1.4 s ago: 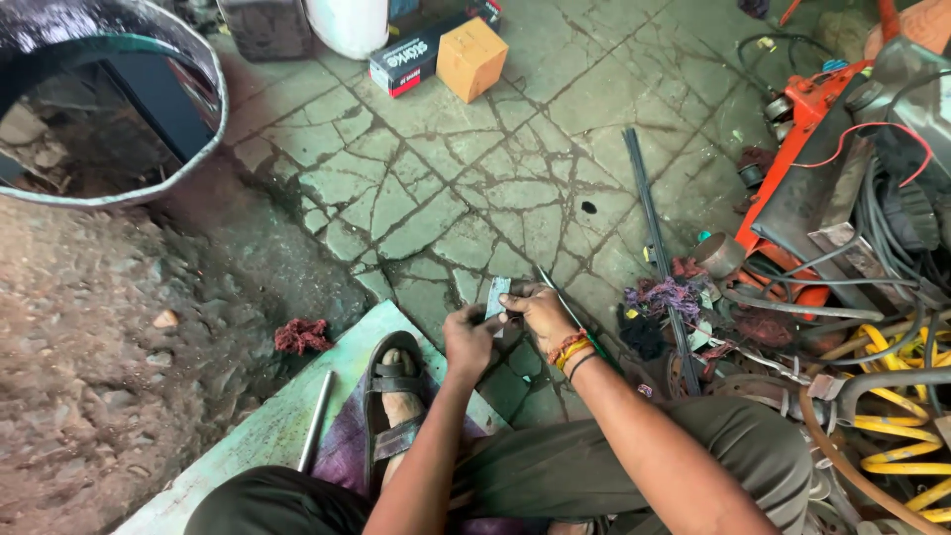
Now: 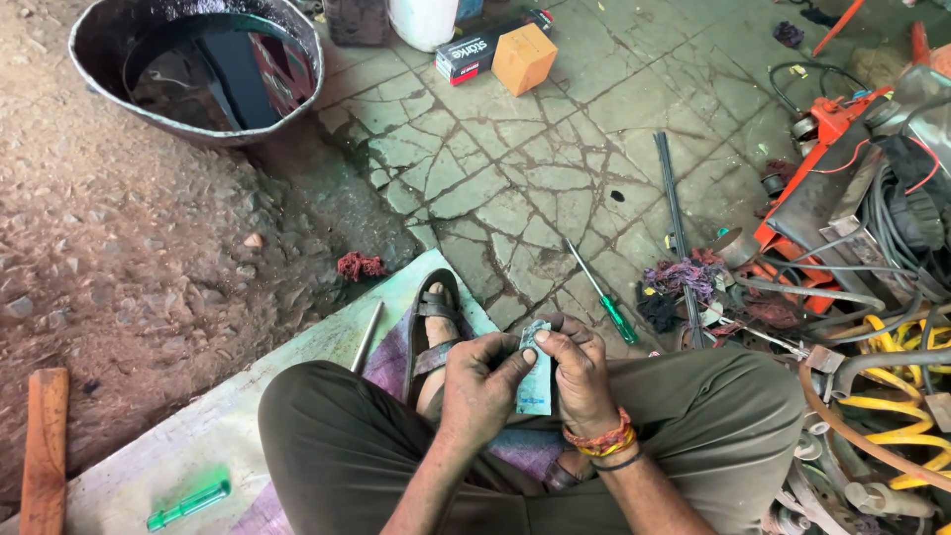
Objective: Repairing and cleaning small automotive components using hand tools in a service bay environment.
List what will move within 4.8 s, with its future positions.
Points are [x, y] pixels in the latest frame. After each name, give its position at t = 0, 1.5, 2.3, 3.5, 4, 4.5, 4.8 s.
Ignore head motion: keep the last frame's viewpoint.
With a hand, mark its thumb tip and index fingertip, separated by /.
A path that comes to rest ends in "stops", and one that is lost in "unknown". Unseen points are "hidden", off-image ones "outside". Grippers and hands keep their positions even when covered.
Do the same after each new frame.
small pale blue sealant sachet: [533, 374] [534, 410] [533, 406] [512, 308] [520, 287] stops
left hand: [532, 355]/[527, 361] [533, 387]/[534, 389] [532, 385]/[531, 391] [508, 300]/[496, 306] [443, 296]/[412, 259] [161, 500]/[159, 491] [131, 530]/outside
right hand: [545, 336]/[539, 328] [529, 371]/[523, 363] [536, 365]/[534, 353] [617, 293]/[617, 297] [584, 297]/[588, 294] [541, 318]/[528, 322] [551, 314]/[541, 312]

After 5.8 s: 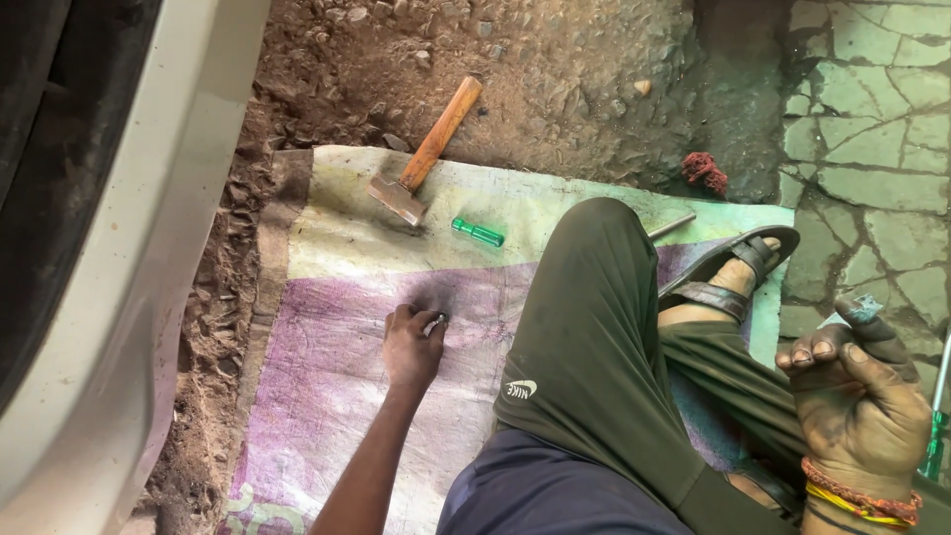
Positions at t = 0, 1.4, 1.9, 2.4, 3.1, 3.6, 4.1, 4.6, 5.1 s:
metal drain plug bolt: [438, 320] [649, 348] [630, 343] [630, 345] [616, 344] [617, 349] [613, 343] [613, 339] [621, 358]
left hand: [444, 324]/[436, 319] [642, 350]/[632, 332] [627, 330]/[617, 327] [622, 342]/[624, 327] [619, 339]/[615, 327] [620, 349]/[626, 335] [618, 338]/[627, 329] [619, 340]/[620, 305] [623, 358]/[628, 308]
right hand: [860, 359]/[847, 328] [652, 381]/[658, 323] [658, 381]/[643, 324] [694, 378]/[677, 320] [660, 397]/[633, 347] [669, 396]/[637, 349] [662, 394]/[623, 341] [681, 407]/[661, 351] [720, 340]/[657, 338]

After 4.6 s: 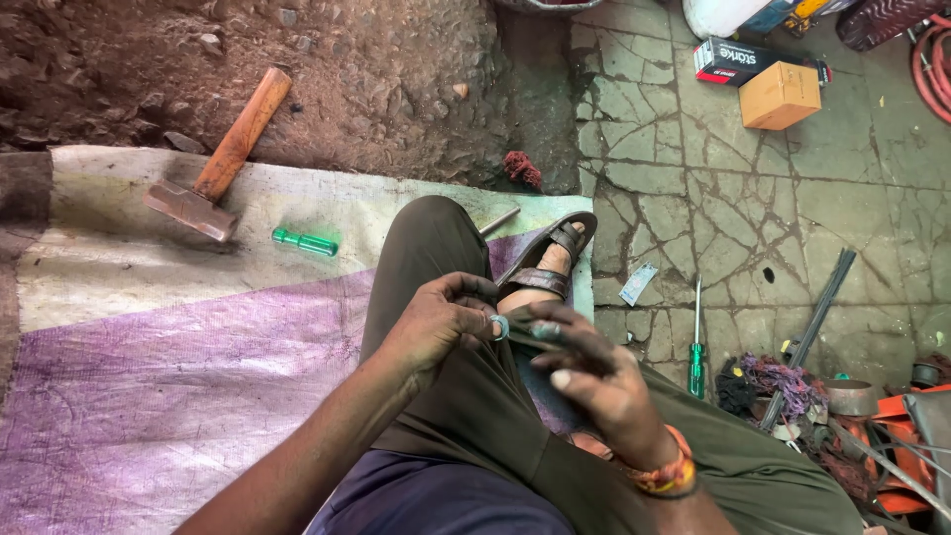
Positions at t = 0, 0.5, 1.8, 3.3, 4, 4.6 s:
metal drain plug bolt: [499, 327] [508, 346] [496, 319] [503, 327] [495, 327] [495, 311]
left hand: [496, 327]/[495, 292] [500, 343]/[501, 294] [486, 319]/[475, 287] [493, 322]/[487, 291] [490, 323]/[486, 292] [489, 310]/[476, 286]
right hand: [554, 385]/[537, 335] [585, 322]/[534, 323] [487, 398]/[495, 330] [591, 329]/[516, 312] [523, 381]/[505, 325] [520, 364]/[518, 319]

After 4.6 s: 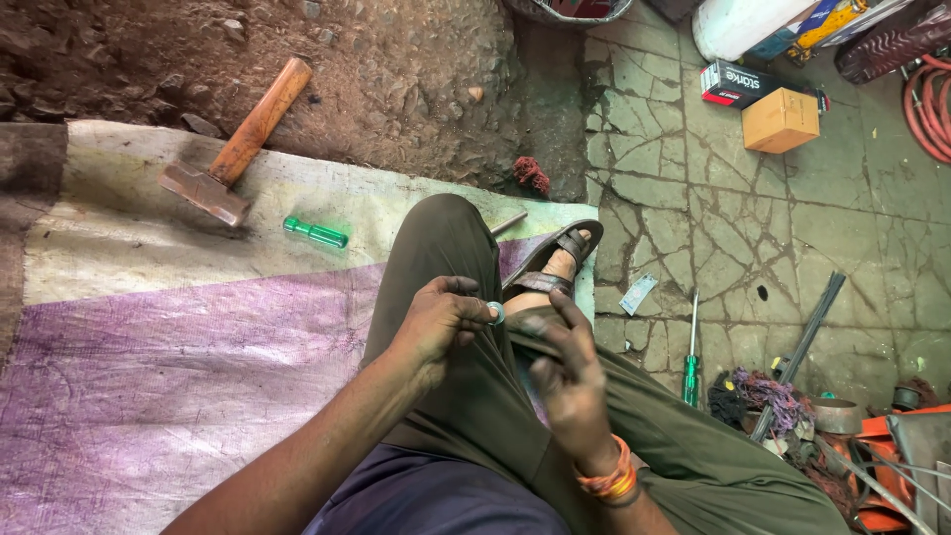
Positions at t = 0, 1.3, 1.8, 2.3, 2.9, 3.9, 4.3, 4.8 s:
metal drain plug bolt: [495, 312] [522, 331] [518, 316] [512, 316] [513, 310] [511, 297] stops
left hand: [490, 310]/[476, 285] [517, 329]/[509, 295] [512, 317]/[499, 279] [507, 315]/[494, 280] [506, 308]/[490, 274] [506, 299]/[482, 272] stops
right hand: [523, 368]/[522, 322] [524, 354]/[593, 279] [528, 381]/[537, 305] [507, 383]/[526, 315] [568, 361]/[529, 302] [599, 331]/[531, 293] [540, 359]/[520, 299] [535, 320]/[520, 275]

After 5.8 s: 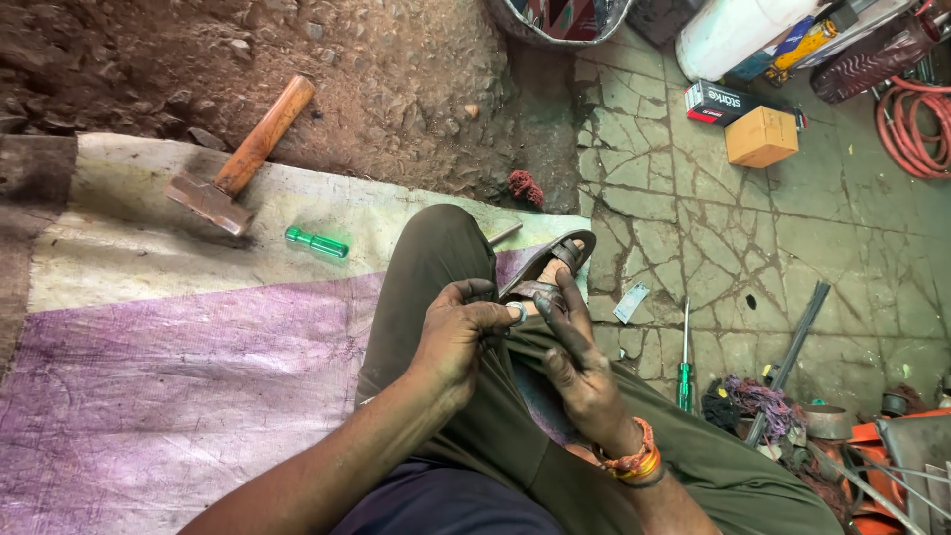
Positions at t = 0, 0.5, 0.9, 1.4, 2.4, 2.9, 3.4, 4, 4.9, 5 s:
metal drain plug bolt: [516, 312] [506, 306] [510, 306] [509, 305] [469, 282] [442, 268] [456, 245] [516, 272] [547, 282] [546, 287]
red cotton waste rag: [525, 189] [525, 189] [525, 189] [525, 189] [525, 189] [512, 182] [540, 224] [519, 272] [525, 316] [529, 320]
left hand: [510, 312]/[489, 282] [498, 308]/[475, 280] [501, 306]/[480, 280] [504, 304]/[481, 283] [464, 282]/[442, 252] [434, 271]/[417, 239] [451, 251]/[433, 213] [511, 280]/[491, 221] [537, 288]/[528, 241] [537, 289]/[527, 241]
right hand: [546, 355]/[538, 301] [500, 373]/[512, 313] [523, 367]/[539, 305] [493, 380]/[512, 318] [724, 332]/[666, 293] [514, 197]/[519, 179] [553, 193]/[544, 201] [526, 267]/[519, 270] [531, 294]/[538, 305] [533, 301]/[542, 309]

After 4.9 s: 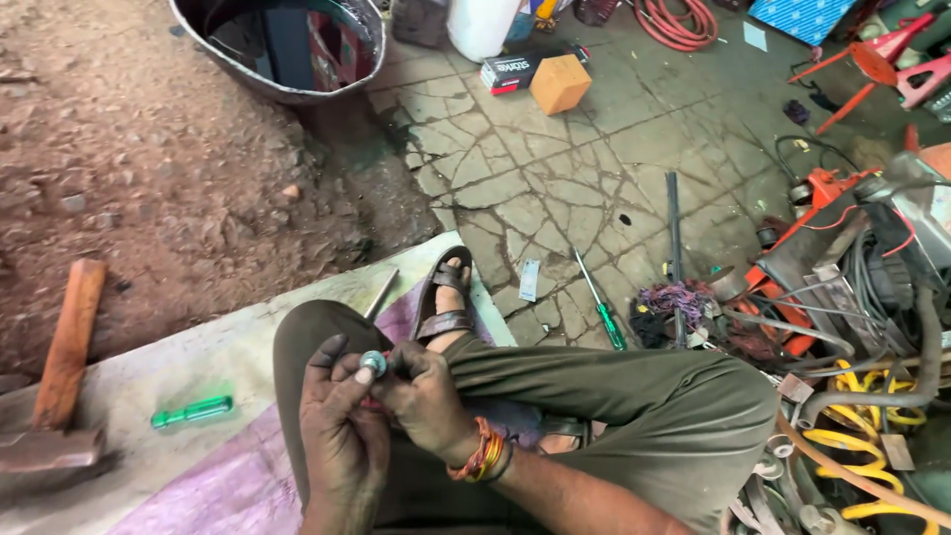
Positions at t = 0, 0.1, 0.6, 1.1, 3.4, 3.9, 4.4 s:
metal drain plug bolt: [373, 364] [375, 368] [349, 383] [316, 406] hidden hidden hidden
red cotton waste rag: [374, 401] [376, 404] [376, 382] [335, 423] hidden hidden hidden
left hand: [360, 377]/[341, 341] [361, 378]/[341, 341] [337, 398]/[313, 359] [306, 419]/[278, 386] unknown
right hand: [371, 379]/[385, 383] [373, 386]/[388, 385] [370, 387]/[374, 393] [351, 454]/[326, 434] unknown

